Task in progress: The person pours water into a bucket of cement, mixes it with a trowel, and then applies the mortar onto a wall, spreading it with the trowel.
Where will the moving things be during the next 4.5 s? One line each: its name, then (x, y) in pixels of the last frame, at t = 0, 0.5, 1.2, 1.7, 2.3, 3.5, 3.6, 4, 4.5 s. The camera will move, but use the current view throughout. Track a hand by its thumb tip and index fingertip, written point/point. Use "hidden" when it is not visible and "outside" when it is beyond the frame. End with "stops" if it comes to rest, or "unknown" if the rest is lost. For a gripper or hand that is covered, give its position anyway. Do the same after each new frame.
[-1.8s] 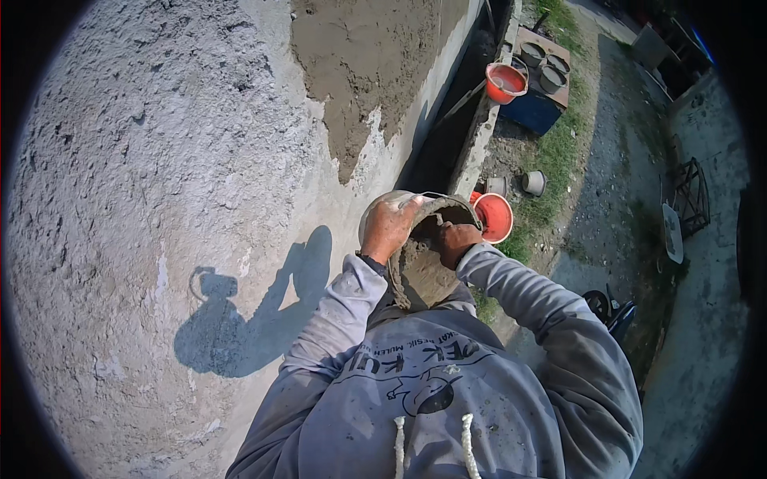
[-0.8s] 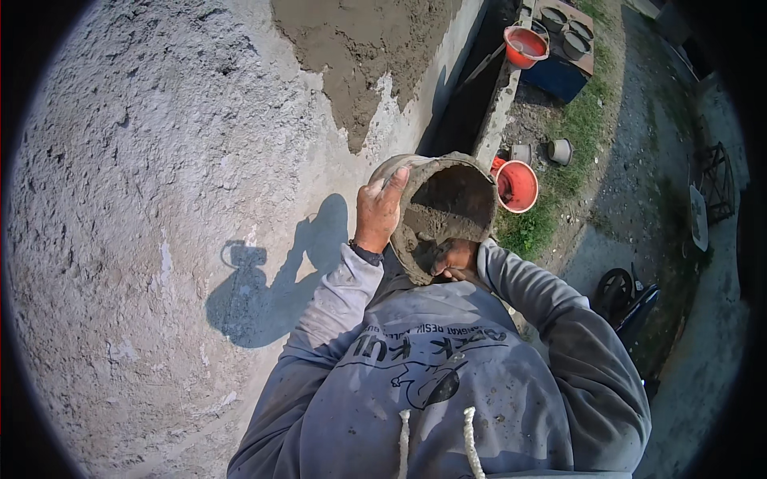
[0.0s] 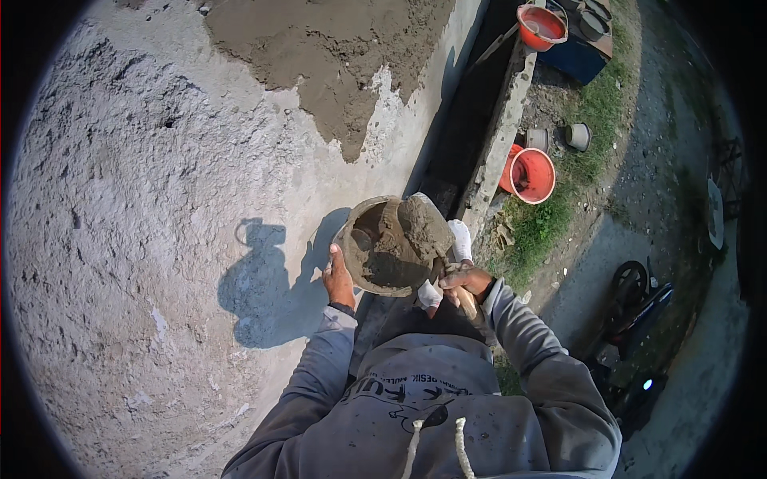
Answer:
mortar-coated bucket: (386, 245) (380, 263) (385, 255) (395, 229) (394, 263) (377, 278) (376, 280) (385, 258) (391, 223)
wooden-handled trowel: (436, 249) (463, 203) (370, 185) (435, 218) (429, 258) (496, 223) (483, 220) (383, 183) (417, 225)
left hand: (333, 247)/(346, 250) (329, 271)/(342, 279) (335, 269)/(347, 274) (336, 212)/(348, 233) (352, 240)/(355, 207) (333, 283)/(345, 290) (335, 287)/(345, 295) (346, 272)/(360, 281) (320, 216)/(337, 226)
right hand: (444, 280)/(448, 286) (463, 219)/(458, 217) (355, 231)/(364, 220) (473, 249)/(476, 240) (432, 282)/(433, 285) (477, 234)/(477, 236) (461, 226)/(462, 228) (374, 221)/(383, 214) (466, 257)/(469, 247)

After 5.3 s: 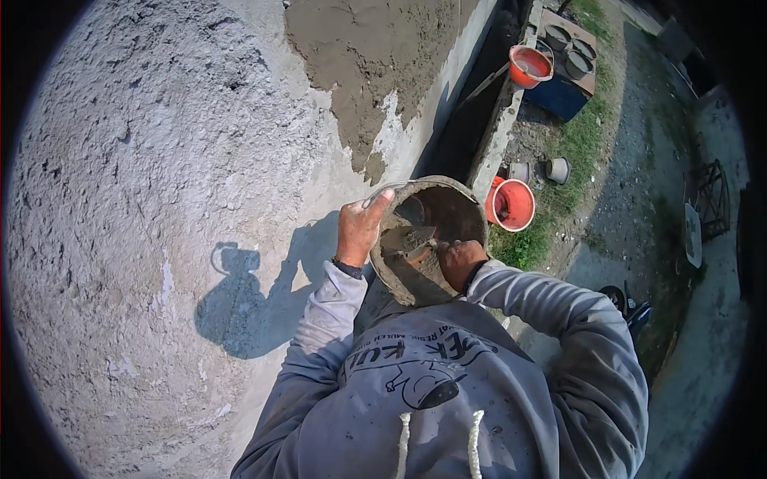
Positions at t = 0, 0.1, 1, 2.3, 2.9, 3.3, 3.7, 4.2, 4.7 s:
mortar-coated bucket: (428, 237) (426, 236) (437, 242) (374, 231) (359, 282) (395, 221) (442, 205) (480, 240) (477, 244)
wooden-handled trowel: (419, 241) (426, 213) (439, 231) (449, 216) (365, 160) (419, 218) (408, 205) (510, 240) (507, 228)
left hand: (390, 203)/(385, 201) (403, 204)/(397, 201) (406, 212)/(418, 194) (325, 238)/(342, 251) (328, 291)/(343, 297) (350, 243)/(369, 248) (406, 210)/(419, 217) (361, 218)/(364, 230) (333, 242)/(336, 252)
right hand: (446, 263)/(449, 257) (444, 233)/(450, 227) (454, 269)/(457, 264) (456, 241)/(451, 242) (357, 199)/(363, 197) (411, 252)/(414, 244) (419, 238)/(423, 224) (499, 256)/(501, 258) (501, 243)/(505, 245)

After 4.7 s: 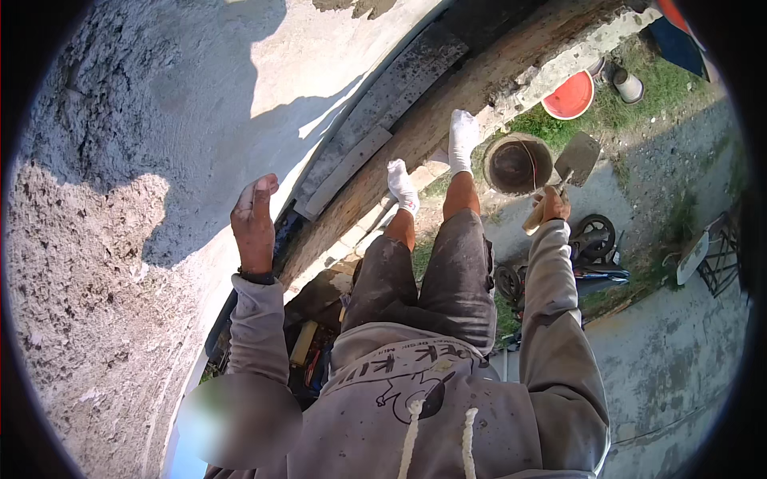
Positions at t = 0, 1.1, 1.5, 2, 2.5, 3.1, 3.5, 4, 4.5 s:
mortar-coated bucket: (518, 164) (444, 239) stops
wooden-handled trowel: (568, 174) (449, 106) (396, 92) (341, 113) (327, 126) (319, 133) (318, 130) (322, 111) (325, 113)
flat plastering float: hidden (395, 224) (395, 224) (395, 224) (395, 224) (395, 224) (395, 224) (397, 202) (393, 236)
left hand: (265, 178)/(277, 178) (291, 265)/(303, 266) (314, 285)/(329, 284) (311, 266)/(324, 263) (343, 275)/(355, 272) (394, 241)/(401, 241) (421, 208)/(422, 210) (427, 195)/(429, 193) (415, 244)/(418, 241)
right hand: (550, 189)/(552, 188) (470, 142)/(478, 133) (436, 112)/(427, 102) (374, 124)/(371, 108) (357, 142)/(360, 134) (344, 153)/(354, 145) (339, 153)/(343, 146) (348, 139)/(354, 124) (352, 137)/(358, 127)

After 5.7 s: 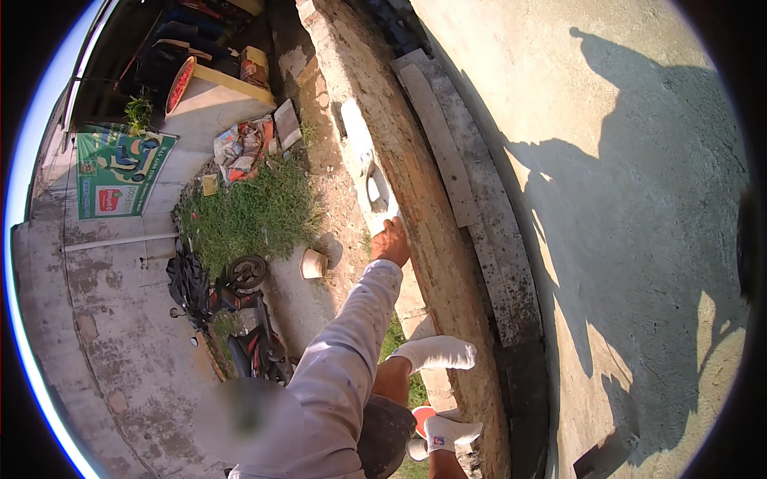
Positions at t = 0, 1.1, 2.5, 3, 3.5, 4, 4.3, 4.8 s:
wooden-handled trowel: (599, 459) (584, 460) (548, 478) (591, 462) outside hidden outside outside
left hand: (401, 240)/(394, 227) (432, 242)/(415, 219) unknown
right hand: outside outside (555, 466)/(550, 465) (612, 445)/(609, 445) outside unknown

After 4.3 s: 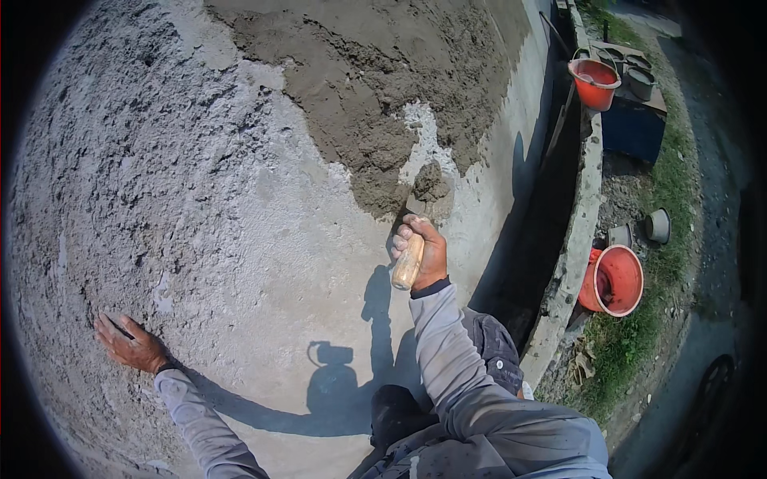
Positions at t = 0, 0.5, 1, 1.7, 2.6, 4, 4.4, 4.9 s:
wooden-handled trowel: (424, 213) (626, 208) (415, 233) (393, 201) (409, 229) (385, 158) (356, 129) (381, 157)
right hand: (417, 220)/(413, 219) (579, 194)/(584, 191) (394, 288)/(405, 266) (404, 250)/(410, 246) (395, 255)/(395, 257) (374, 177)/(375, 180) (347, 160)/(348, 166) (410, 197)/(418, 185)

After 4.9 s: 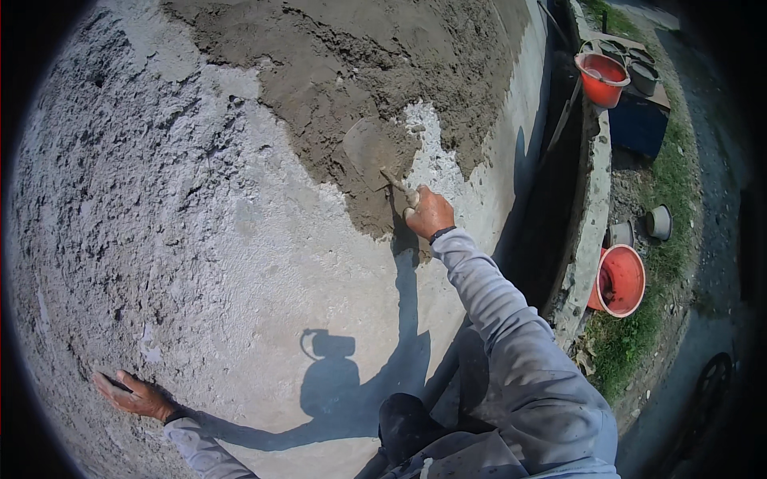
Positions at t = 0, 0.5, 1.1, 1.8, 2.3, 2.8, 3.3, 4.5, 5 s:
wooden-handled trowel: (381, 165) (416, 123) (388, 212) (349, 195) (427, 114) (276, 129) (432, 144) (548, 231) (553, 205)
left hand: (117, 369)/(95, 370) (117, 366)/(96, 369) (115, 371)/(94, 373) (117, 373)/(96, 374) (118, 372)/(97, 373) (116, 370)/(95, 370) (116, 369)/(95, 371) (121, 358)/(104, 360) (123, 358)/(107, 357)
right hand: (414, 211)/(422, 196) (424, 164)/(425, 170) (374, 238)/(373, 242) (389, 237)/(397, 218) (422, 141)/(422, 144) (336, 173)/(341, 173) (434, 175)/(435, 182) (539, 264)/(543, 265) (548, 240)/(550, 238)

